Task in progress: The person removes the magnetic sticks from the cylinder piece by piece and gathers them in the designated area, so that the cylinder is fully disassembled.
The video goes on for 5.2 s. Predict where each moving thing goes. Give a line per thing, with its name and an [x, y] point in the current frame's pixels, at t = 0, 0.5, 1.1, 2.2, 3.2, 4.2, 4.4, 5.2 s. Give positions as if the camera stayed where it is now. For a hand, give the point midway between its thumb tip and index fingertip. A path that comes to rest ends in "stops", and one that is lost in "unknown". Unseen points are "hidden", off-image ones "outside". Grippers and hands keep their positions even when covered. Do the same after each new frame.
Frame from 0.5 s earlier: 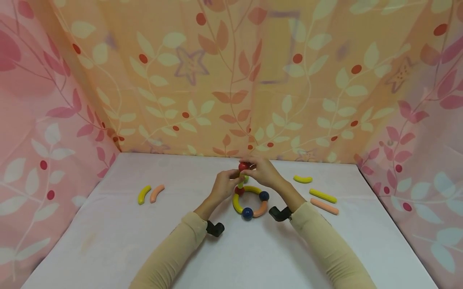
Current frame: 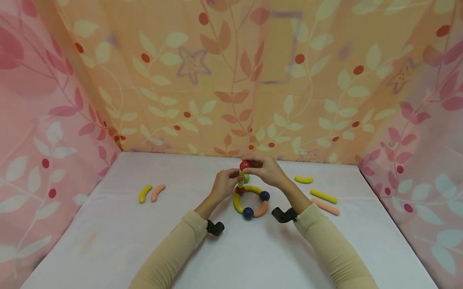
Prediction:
red magnetic ball: [245, 166] [257, 161] [259, 167] [255, 174] hidden hidden hidden [255, 175]
lime green straight stick: [242, 179] [242, 178] [241, 178] [242, 178] [241, 178] [242, 178] [247, 170] [273, 174]
left hand: [244, 175] [243, 175] [243, 175] [244, 175] [242, 180] [243, 191] stops
right hand: [242, 166] [253, 161] [256, 166] [252, 173] [245, 168] [240, 175] [243, 168] [269, 171]

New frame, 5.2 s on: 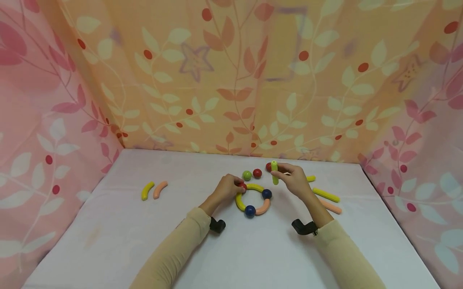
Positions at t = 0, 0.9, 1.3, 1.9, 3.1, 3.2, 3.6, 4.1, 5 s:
lime green straight stick: [275, 173] [314, 203] [321, 212] [322, 214] [328, 217] stops
red magnetic ball: [243, 188] [243, 188] [243, 188] [243, 188] [242, 188] [242, 189] [245, 196] stops
blue magnetic ball: [267, 193] [267, 193] [267, 193] [267, 193] hidden hidden [270, 207] stops
blue magnetic ball: [250, 211] [250, 211] [250, 211] [250, 211] [250, 211] [250, 212] [249, 222] stops
pink curved stick: [265, 207] [265, 207] [265, 207] [265, 207] [265, 207] [265, 208] [265, 220] stops
yellow curved stick: [239, 202] [239, 202] [239, 202] [239, 202] [239, 202] [239, 203] [240, 212] stops
left hand: [243, 188] [244, 188] [244, 188] [244, 188] [243, 189] [243, 189] [245, 196] [240, 206] [244, 197]
right hand: [271, 169] [312, 206] [322, 219] [319, 212] [250, 188] [249, 189] [250, 196] [243, 198] [251, 197]

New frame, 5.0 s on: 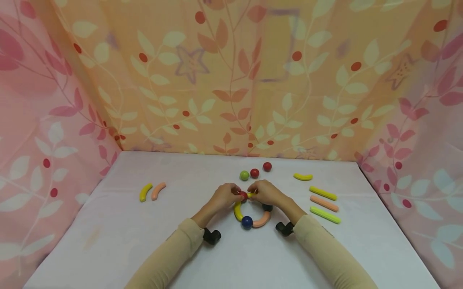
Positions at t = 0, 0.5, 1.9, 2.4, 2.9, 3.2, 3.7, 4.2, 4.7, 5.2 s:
yellow curved stick: [252, 195] [251, 195] [247, 196] [242, 195] [239, 194] [240, 194] [236, 196] [234, 196] [233, 194] [238, 193]
red magnetic ball: [243, 197] [243, 196] hidden [227, 206] stops
blue magnetic ball: [267, 207] [267, 207] [259, 200] [252, 195] [250, 194] [250, 194] hidden hidden hidden [250, 201]
pink curved stick: [263, 221] [263, 220] [259, 219] [256, 215] [256, 211] [256, 211] [256, 214] stops
yellow curved stick: [237, 212] [238, 212] [234, 217] [232, 220] stops
left hand: [242, 197] [245, 197] [239, 195] [241, 195] [238, 197] [239, 198] [229, 203] [229, 205] [229, 207] [229, 195]
right hand: [249, 197] [249, 196] [255, 203] [246, 200] [245, 197] [245, 197] [238, 198] [231, 199] [231, 194] [244, 194]

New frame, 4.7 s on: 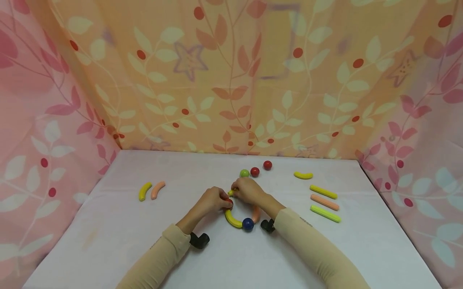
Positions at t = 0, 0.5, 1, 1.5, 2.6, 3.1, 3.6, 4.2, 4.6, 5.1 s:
yellow curved stick: [233, 193] [237, 192] [240, 192] [237, 187] [164, 181] [167, 186] [165, 187] stops
left hand: [229, 206] [229, 194] [240, 194] [234, 191] [161, 185] [160, 189] [186, 185] [224, 204] [231, 206] [226, 200]
right hand: [231, 193] [243, 193] [246, 200] [247, 201] [247, 201] [247, 200] [247, 200] [235, 217] [234, 229] [236, 229]

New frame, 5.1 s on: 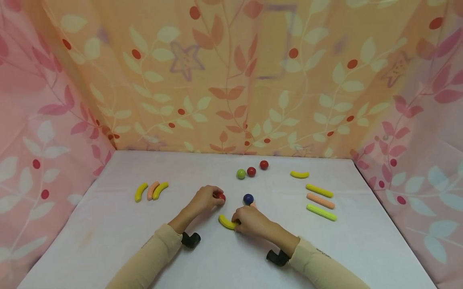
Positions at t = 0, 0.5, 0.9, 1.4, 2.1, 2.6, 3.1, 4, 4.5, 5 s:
red magnetic ball: [221, 197] [221, 190] [222, 181] [227, 173] stops
blue magnetic ball: [248, 199] [248, 199] [248, 199] [248, 199] [248, 199] [248, 199] [247, 199] [246, 200] [239, 202] [235, 201]
blue magnetic ball: [244, 225] [244, 225] [244, 225] [244, 225] [244, 225] [244, 225] [244, 225] [248, 228] [260, 223] [259, 226]
pink curved stick: [253, 206] [253, 206] [253, 206] [253, 206] [253, 206] [253, 206] [253, 206] [252, 215] [248, 207] [246, 209]
yellow curved stick: [226, 223] [228, 222] [228, 222] [228, 222] [228, 222] [228, 222] [228, 222] [231, 227] [248, 236] [247, 238]
left hand: [223, 199] [223, 191] [223, 182] [229, 173] [229, 172] [226, 170] [229, 185] [247, 202] [242, 205] [237, 202]
right hand: [233, 229] [232, 230] [232, 230] [233, 230] [232, 227] [239, 214] [247, 200] [250, 211] [244, 207] [243, 210]

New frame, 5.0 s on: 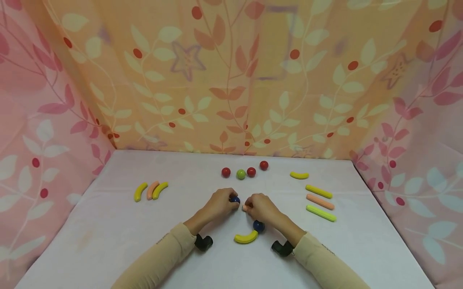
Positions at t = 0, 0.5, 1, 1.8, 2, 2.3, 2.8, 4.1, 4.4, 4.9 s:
blue magnetic ball: [235, 201] [216, 181] [215, 170] stops
blue magnetic ball: [259, 226] [260, 226] [260, 226] [260, 226] [260, 226] [260, 226] [260, 226] [255, 212] [248, 205] [247, 207]
pink curved stick: [247, 210] [246, 209] [246, 209] [246, 209] [246, 209] [246, 209] [248, 210] [243, 211] [236, 209] [235, 211]
yellow curved stick: [247, 238] [248, 239] [248, 239] [248, 239] [248, 239] [248, 239] [248, 239] [255, 231] [255, 225] [253, 226]
left hand: [237, 202] [217, 182] [216, 170] [219, 168] [219, 168] [217, 168] [217, 170] [240, 214] [234, 215] [236, 214]

